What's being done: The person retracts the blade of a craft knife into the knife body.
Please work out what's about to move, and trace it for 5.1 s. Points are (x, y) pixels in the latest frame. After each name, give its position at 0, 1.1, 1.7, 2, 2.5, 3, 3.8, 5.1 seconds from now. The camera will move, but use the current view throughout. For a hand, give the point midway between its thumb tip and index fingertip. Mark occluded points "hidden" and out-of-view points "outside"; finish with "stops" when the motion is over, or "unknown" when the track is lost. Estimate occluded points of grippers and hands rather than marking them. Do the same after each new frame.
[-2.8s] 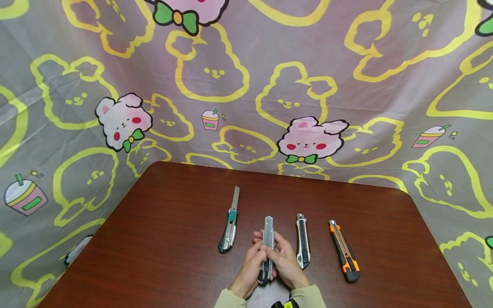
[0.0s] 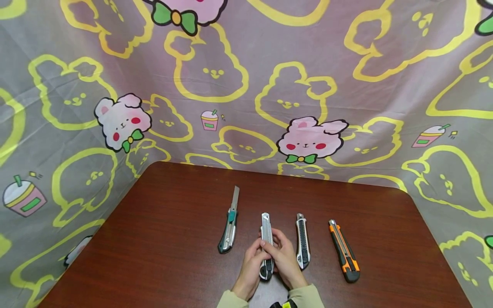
left hand: (273, 248) (274, 249) (273, 249) (274, 245) (273, 247) (273, 248) (267, 242) (262, 240)
right hand: (262, 237) (262, 237) (262, 236) (264, 235) (265, 235) (266, 234) (273, 229) (275, 231)

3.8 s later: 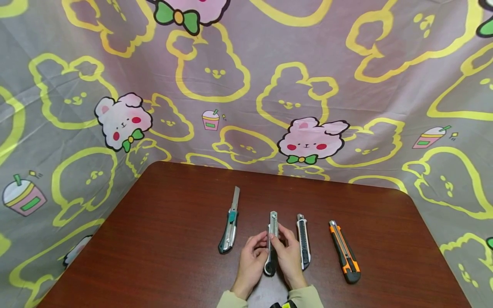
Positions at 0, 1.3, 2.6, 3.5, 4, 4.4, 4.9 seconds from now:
teal and silver craft knife: (230, 226) (230, 226) (231, 226) (236, 228) (235, 227) (248, 224) (270, 237)
left hand: (267, 242) (263, 240) (233, 235) (233, 237) (229, 231) (244, 231) (267, 243)
right hand: (273, 229) (275, 231) (276, 232) (275, 233) (276, 233) (277, 232) (284, 225)

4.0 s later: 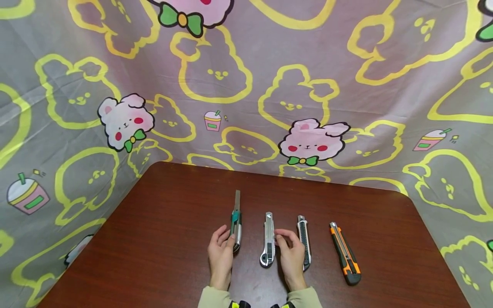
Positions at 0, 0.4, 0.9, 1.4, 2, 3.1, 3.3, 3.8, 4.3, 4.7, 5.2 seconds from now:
teal and silver craft knife: (236, 228) (249, 224) (271, 238) (278, 241) (277, 245) stops
left hand: (229, 231) (245, 232) (268, 243) (276, 247) (271, 245) (279, 251) stops
right hand: (276, 234) (277, 233) (284, 226) (282, 228) (283, 228) (287, 228) (285, 229) (282, 230) (279, 230) stops

